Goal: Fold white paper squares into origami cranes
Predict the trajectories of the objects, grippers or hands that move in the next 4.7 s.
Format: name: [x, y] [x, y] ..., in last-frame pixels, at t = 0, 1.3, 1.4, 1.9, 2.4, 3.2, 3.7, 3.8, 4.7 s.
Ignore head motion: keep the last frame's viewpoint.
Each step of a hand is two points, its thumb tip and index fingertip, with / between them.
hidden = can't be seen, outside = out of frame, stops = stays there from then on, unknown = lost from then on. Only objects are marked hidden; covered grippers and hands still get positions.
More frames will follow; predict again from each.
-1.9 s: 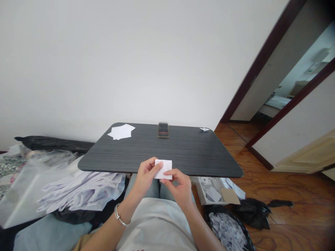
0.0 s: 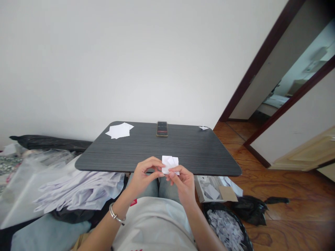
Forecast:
folded white paper square: [170, 165] [166, 166] [165, 166] [165, 165] stops
left hand: [164, 174]/[166, 169] [165, 170]/[161, 173] [165, 168]/[161, 173] [164, 165]/[161, 171] [163, 164]/[160, 170] [164, 166]/[160, 171] [164, 165]/[160, 171] [164, 165]/[160, 170] [164, 165]/[158, 168]

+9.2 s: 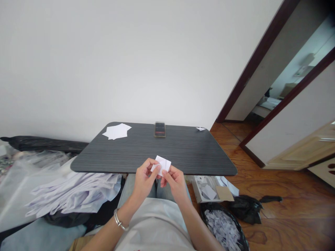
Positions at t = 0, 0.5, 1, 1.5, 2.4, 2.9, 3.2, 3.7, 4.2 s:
left hand: [161, 167]/[160, 168] [160, 166]/[157, 164] [162, 167]/[157, 158] [163, 167]/[158, 158] [163, 167]/[158, 161] [161, 165]/[158, 161] [157, 162]/[158, 162] [161, 165]/[158, 158] [162, 167]/[158, 162]

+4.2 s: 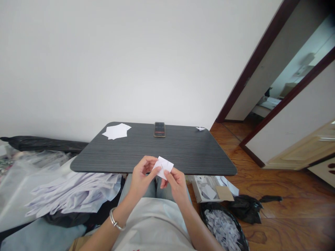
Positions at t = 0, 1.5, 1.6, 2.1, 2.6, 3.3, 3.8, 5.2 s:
left hand: [161, 167]/[158, 162] [162, 168]/[159, 172] [162, 167]/[159, 172] [159, 167]/[158, 171] [161, 168]/[159, 172] [159, 168]/[158, 172] [157, 169]/[155, 173] [158, 169]/[155, 173]
right hand: [165, 170]/[159, 175] [165, 170]/[160, 172] [164, 169]/[159, 171] [160, 174]/[158, 172] [160, 173]/[158, 175] [157, 175]/[158, 178] [154, 174]/[155, 178] [157, 174]/[155, 177]

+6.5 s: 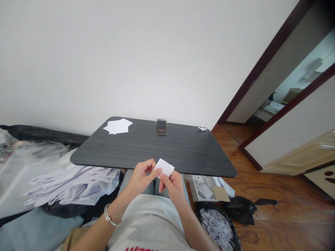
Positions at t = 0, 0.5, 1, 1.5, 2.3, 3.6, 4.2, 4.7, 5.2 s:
left hand: [162, 169]/[154, 175] [162, 168]/[156, 175] [163, 166]/[158, 174] [162, 165]/[158, 173] [159, 166]/[154, 174] [160, 164]/[154, 173] [161, 162]/[157, 171] [157, 160]/[156, 170] [161, 164]/[156, 172]
right hand: [161, 172]/[159, 183] [160, 171]/[158, 181] [162, 171]/[160, 180] [161, 170]/[158, 179] [157, 171]/[154, 180] [158, 169]/[157, 179] [161, 169]/[159, 176] [162, 169]/[159, 176] [164, 168]/[161, 175]

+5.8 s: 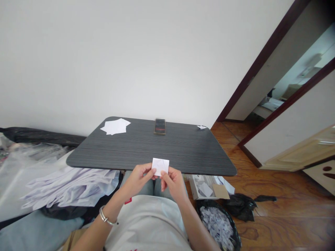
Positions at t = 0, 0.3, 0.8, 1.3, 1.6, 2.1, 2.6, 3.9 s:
folded white paper square: [160, 167] [159, 167] [157, 169] [153, 166] [152, 170] [154, 170] [157, 169] [159, 168]
left hand: [158, 170]/[160, 176] [154, 169]/[156, 178] [158, 171]/[161, 171] [154, 167]/[156, 167] [158, 168]/[154, 173] [154, 162]/[154, 167] [153, 164]/[156, 162] [155, 168]/[155, 165]
right hand: [160, 171]/[160, 178] [160, 171]/[159, 179] [156, 175]/[155, 177] [158, 175]/[153, 176] [157, 174]/[158, 183] [157, 173]/[159, 183] [164, 167]/[163, 180] [166, 166]/[164, 176]

